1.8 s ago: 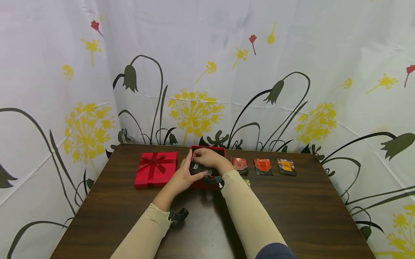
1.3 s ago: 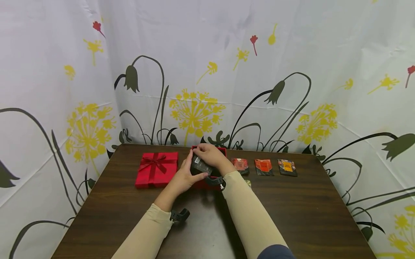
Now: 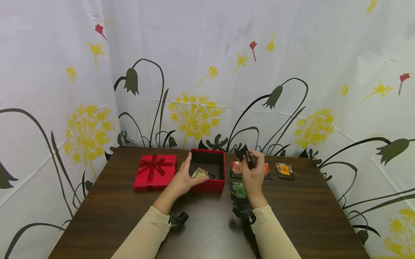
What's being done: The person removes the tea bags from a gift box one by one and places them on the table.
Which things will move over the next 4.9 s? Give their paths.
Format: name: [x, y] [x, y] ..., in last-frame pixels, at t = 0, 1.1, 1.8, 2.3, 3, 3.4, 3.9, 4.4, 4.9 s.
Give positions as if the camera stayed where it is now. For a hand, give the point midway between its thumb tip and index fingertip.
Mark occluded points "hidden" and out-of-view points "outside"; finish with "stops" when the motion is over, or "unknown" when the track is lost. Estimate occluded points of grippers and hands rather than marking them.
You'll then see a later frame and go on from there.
teal tea bag with black back: [244, 156] [278, 179] [272, 192] [266, 193] [267, 193] [267, 194] [273, 194] stops
right hand: [236, 155] [268, 181] [257, 193] [252, 196] [253, 194] [254, 193] [247, 184] [229, 164] [209, 156]

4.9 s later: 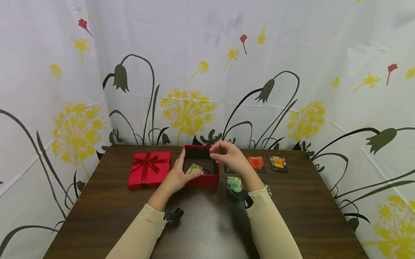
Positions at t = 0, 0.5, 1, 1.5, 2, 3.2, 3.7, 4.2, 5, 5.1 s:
pale yellow-green tea bag: [196, 170] [196, 170] [196, 170] [196, 170] [191, 169] [190, 167] [192, 160] [194, 152] [198, 145] [200, 146]
right hand: [202, 153] [189, 150] [186, 153] [186, 164] [186, 166] [184, 164] [183, 153] [186, 146] [194, 142] [196, 144]

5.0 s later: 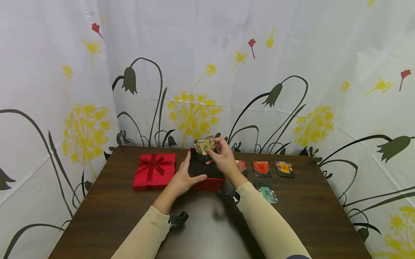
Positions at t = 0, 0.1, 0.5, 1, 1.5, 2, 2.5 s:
pale yellow-green tea bag: [205, 147] [207, 149] [214, 163] [228, 179] [267, 180] [289, 191] [288, 192]
right hand: [200, 145] [202, 147] [212, 164] [226, 173] [262, 177] [285, 186] [279, 190]

